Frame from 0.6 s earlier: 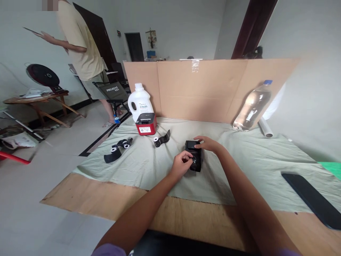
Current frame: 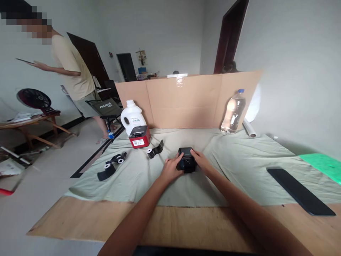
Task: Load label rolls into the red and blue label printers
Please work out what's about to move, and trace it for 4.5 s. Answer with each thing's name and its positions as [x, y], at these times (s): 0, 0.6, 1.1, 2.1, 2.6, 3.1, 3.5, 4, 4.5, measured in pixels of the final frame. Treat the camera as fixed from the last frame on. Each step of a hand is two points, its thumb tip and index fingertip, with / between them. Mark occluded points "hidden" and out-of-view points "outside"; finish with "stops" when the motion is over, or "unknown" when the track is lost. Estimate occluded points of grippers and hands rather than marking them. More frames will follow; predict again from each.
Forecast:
dark blue label printer: [186, 160] [227, 141] stops
red and black label printer: [140, 137] [140, 137] [140, 137] [143, 134] [186, 146] [188, 154] stops
left hand: [183, 172]/[183, 153] [227, 149]/[229, 137] [219, 151]/[218, 136] [134, 134]/[135, 133] [179, 148]/[177, 140] [181, 157]/[180, 150] [180, 157]/[178, 149] [179, 156]/[178, 153] [178, 149]/[174, 156]
right hand: [191, 150]/[188, 150] [238, 131]/[229, 136] [241, 133]/[238, 131] unknown

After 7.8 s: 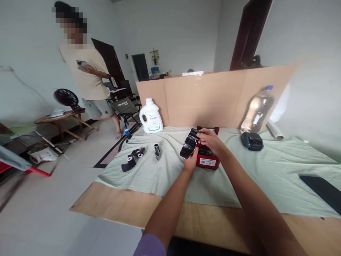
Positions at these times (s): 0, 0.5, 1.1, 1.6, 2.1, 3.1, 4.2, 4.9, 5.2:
red and black label printer: [208, 154] [208, 154] [208, 154] [208, 154] [208, 152] [208, 152] [192, 140] [156, 132] [157, 134]
black label roll with white core: [190, 142] [193, 149] [207, 151] [210, 150] hidden hidden hidden hidden hidden
left hand: [197, 147]/[195, 145] [203, 145]/[194, 138] [212, 157]/[205, 148] [207, 156]/[211, 154] [207, 154]/[209, 149] [196, 151]/[200, 147] [182, 139]/[186, 135] [148, 132]/[149, 131] [156, 143]/[154, 140]
right hand: [195, 135]/[198, 134] [199, 145]/[198, 143] [210, 145]/[207, 142] [217, 131]/[217, 133] [219, 146]/[217, 139] [221, 146]/[215, 143] [193, 149]/[199, 131] [163, 140]/[165, 131] [219, 149]/[219, 146]

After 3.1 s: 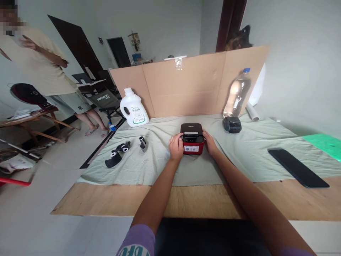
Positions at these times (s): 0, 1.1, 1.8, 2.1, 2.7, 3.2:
dark blue label printer: [232, 125] [232, 125] [232, 125] [232, 125] [231, 122] [196, 134]
red and black label printer: [192, 139] [175, 128] [140, 125] stops
black label roll with white core: [143, 143] [143, 143] [143, 143] [143, 143] [136, 145] [137, 149]
left hand: [180, 138]/[183, 134] [165, 128]/[169, 125] [131, 125]/[132, 124] [141, 136]/[138, 132] [139, 144]/[138, 141] [179, 145]/[180, 138]
right hand: [202, 132]/[198, 129] [177, 137]/[182, 119] [148, 132]/[149, 122] [203, 135]/[203, 132] [225, 126]/[243, 119] [193, 141]/[205, 130]

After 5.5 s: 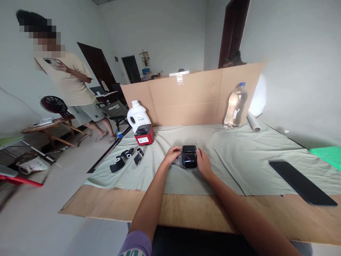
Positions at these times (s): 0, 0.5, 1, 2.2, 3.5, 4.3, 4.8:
black label roll with white core: [138, 156] [138, 156] [138, 156] hidden [184, 150] [187, 149] [188, 153]
black label roll with white core: hidden hidden [188, 147] [149, 153] [148, 157] stops
left hand: [182, 152]/[183, 149] [183, 147]/[183, 143] [186, 149]/[187, 148] [152, 149]/[152, 147] [181, 156]/[182, 149] [184, 157]/[187, 152] [184, 157]/[187, 153]
right hand: [198, 149]/[196, 148] [198, 149]/[193, 153] [198, 149]/[193, 152] [199, 149]/[197, 147] [186, 147]/[181, 145] [190, 147]/[186, 145] [191, 138]/[189, 138]

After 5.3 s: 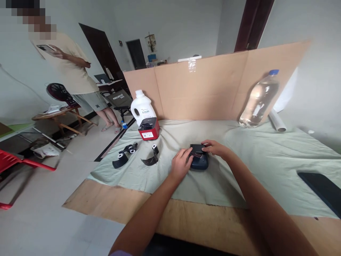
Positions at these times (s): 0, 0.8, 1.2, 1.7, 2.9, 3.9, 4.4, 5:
dark blue label printer: [199, 157] [198, 157] [198, 157] [198, 159] [248, 134] stops
red and black label printer: [149, 129] [149, 129] [149, 129] [149, 129] [149, 129] [150, 128] [199, 137] [200, 151]
left hand: [191, 156]/[193, 149] [191, 158]/[196, 155] [191, 157]/[195, 152] [193, 159]/[193, 150] [230, 141]/[230, 130] [143, 127]/[143, 125] [190, 145]/[186, 131] [193, 160]/[190, 145]
right hand: [202, 149]/[200, 145] [204, 154]/[198, 144] [204, 151]/[199, 144] [202, 152]/[201, 145] [258, 129]/[262, 124] [148, 132]/[157, 118] [196, 147]/[212, 128] [201, 161]/[213, 143]

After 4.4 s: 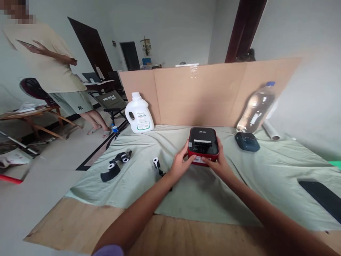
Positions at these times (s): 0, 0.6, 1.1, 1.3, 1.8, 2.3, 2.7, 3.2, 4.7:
red and black label printer: [203, 146] [204, 160] stops
black label roll with white core: [158, 167] [158, 167] [156, 180] [154, 181] [136, 159] stops
left hand: [194, 154]/[189, 138] [198, 171]/[193, 154] [148, 179]/[151, 167] [148, 170]/[150, 161] [141, 148]/[139, 148] [147, 145]/[146, 139] [197, 157]/[195, 144] [193, 159]/[193, 144] [194, 158]/[193, 148]
right hand: [201, 156]/[216, 136] [206, 172]/[217, 152] [206, 172]/[218, 151] [206, 172]/[217, 152] [206, 171]/[216, 152] [206, 172]/[216, 152] [207, 172]/[215, 152] [206, 172]/[213, 155] [198, 151]/[193, 146]

